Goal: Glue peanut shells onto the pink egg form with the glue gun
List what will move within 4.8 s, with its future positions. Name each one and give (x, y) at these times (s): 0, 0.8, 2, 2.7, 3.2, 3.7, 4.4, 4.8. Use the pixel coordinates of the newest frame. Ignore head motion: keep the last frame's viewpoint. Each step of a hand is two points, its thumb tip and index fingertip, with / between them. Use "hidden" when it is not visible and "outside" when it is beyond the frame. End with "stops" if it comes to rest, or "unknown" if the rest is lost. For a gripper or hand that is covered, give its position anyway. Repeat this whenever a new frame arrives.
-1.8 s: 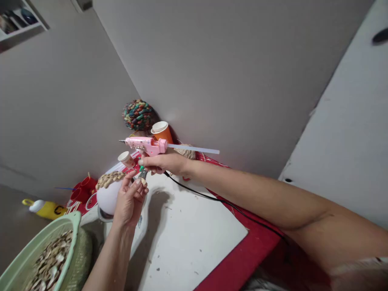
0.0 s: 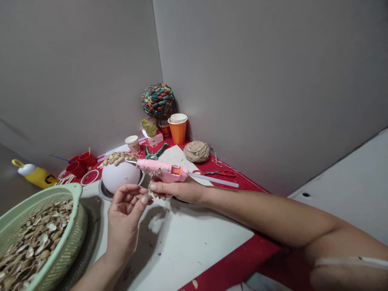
pink hot glue gun: (164, 171) (164, 169) (160, 186) (165, 172) (167, 170) (166, 170) (161, 182) (164, 174)
peanut shell half: (149, 196) (144, 196) (147, 197) (141, 192) (152, 197) (148, 198) hidden hidden
left hand: (146, 197)/(137, 190) (144, 198)/(135, 191) (147, 198)/(139, 194) (142, 194)/(135, 186) (152, 196)/(150, 193) (145, 200)/(140, 193) (140, 207)/(141, 200) (122, 197)/(126, 201)
right hand: (144, 188)/(154, 194) (146, 182)/(156, 192) (149, 202)/(152, 205) (147, 187)/(157, 193) (149, 180)/(156, 194) (150, 182)/(152, 191) (145, 205)/(143, 200) (149, 190)/(148, 188)

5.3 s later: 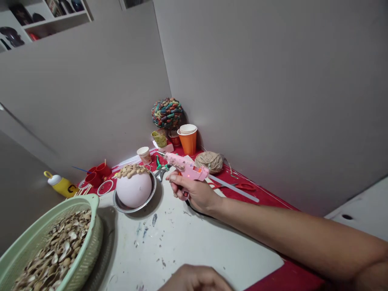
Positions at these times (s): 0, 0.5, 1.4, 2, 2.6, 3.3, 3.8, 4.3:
pink hot glue gun: (187, 167) (184, 170) (176, 192) (182, 178) (182, 172) (171, 193) stops
peanut shell half: hidden hidden (158, 209) hidden hidden (159, 210) (163, 212) (166, 214)
right hand: (168, 176)/(170, 181) (167, 182)/(168, 188) (157, 206)/(163, 217) (163, 189)/(168, 197) (165, 182)/(171, 193) (158, 213)/(167, 224) (161, 215)/(166, 226) (166, 215)/(175, 226)

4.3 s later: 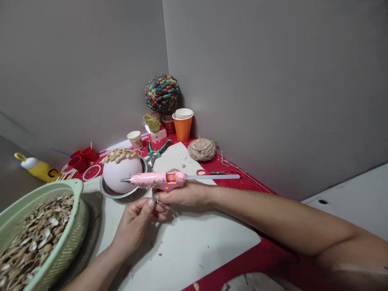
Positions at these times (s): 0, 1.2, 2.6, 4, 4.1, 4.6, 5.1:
pink hot glue gun: (159, 179) (164, 170) (160, 180) (140, 138) (141, 135) (144, 140) (147, 141)
peanut shell half: (155, 200) (150, 199) (176, 227) stops
left hand: (156, 199)/(165, 211) (147, 196)/(137, 190) (149, 196)/(151, 199) (127, 172)/(87, 160) (129, 174)/(88, 161) (130, 182)/(91, 166) (127, 184)/(92, 167)
right hand: (155, 201)/(164, 212) (150, 188)/(156, 192) (145, 199)/(133, 182) (124, 143)/(126, 147) (127, 139)/(127, 144) (131, 142)/(129, 143) (133, 145)/(132, 147)

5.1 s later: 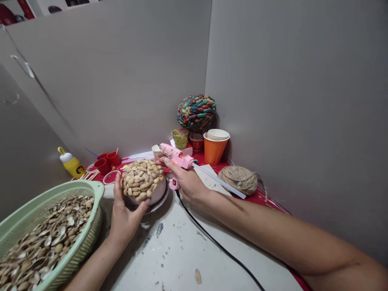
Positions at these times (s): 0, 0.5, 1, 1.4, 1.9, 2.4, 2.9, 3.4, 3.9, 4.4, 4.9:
pink hot glue gun: (177, 157) (179, 157) (179, 157) (178, 158) (175, 158) (175, 157) (176, 155) (179, 156) (176, 149) (181, 151) (187, 147)
left hand: (146, 198)/(118, 172) (145, 200)/(117, 174) (144, 200)/(116, 174) (139, 191)/(113, 171) (138, 189)/(122, 173) (135, 188)/(120, 171) (123, 202)/(123, 183) (178, 259)/(184, 275) (199, 273)/(209, 264) (194, 269)/(195, 278) (185, 271)/(196, 277)
right hand: (163, 158)/(159, 159) (164, 159)/(161, 159) (165, 158)/(159, 159) (163, 159)/(160, 159) (163, 160)/(159, 159) (163, 158)/(159, 159) (163, 156)/(160, 163) (166, 156)/(163, 165) (162, 151)/(162, 164) (168, 152)/(168, 168) (171, 147)/(169, 154)

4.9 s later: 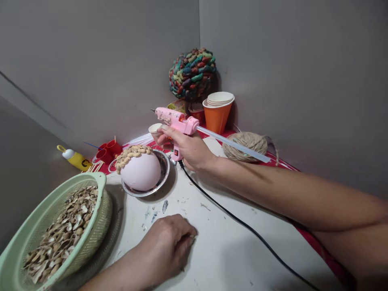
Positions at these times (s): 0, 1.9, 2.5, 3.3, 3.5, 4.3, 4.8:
pink hot glue gun: (177, 123) (167, 134) (165, 137) (169, 141) (170, 140) (173, 146) (173, 148)
pink egg form partly covered with peanut shells: (139, 168) (138, 172) (138, 163) (141, 171) (141, 171) (137, 174) (138, 181)
left hand: (189, 240)/(200, 244) (127, 151)/(117, 142) (140, 177)/(115, 142) (142, 185)/(122, 148) (141, 185)/(121, 149) (126, 174)/(108, 145) (119, 168)/(120, 151)
right hand: (159, 126)/(159, 135) (154, 140)/(154, 143) (151, 142)/(149, 147) (153, 146)/(154, 146) (155, 146)/(156, 148) (161, 151)/(161, 154) (161, 153)/(162, 158)

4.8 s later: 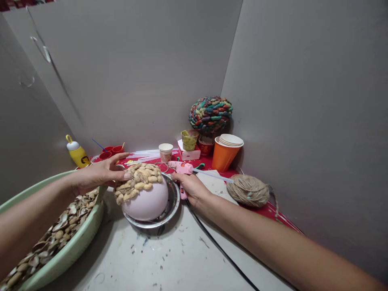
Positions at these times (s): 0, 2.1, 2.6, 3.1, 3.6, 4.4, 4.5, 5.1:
pink hot glue gun: (182, 169) hidden hidden (197, 156) (184, 178) (181, 177) stops
peanut shell half: hidden hidden hidden hidden (147, 214) (160, 204) (160, 206) (159, 208)
left hand: (132, 173)/(132, 156) (67, 215)/(77, 206) (72, 213)/(77, 211) unknown

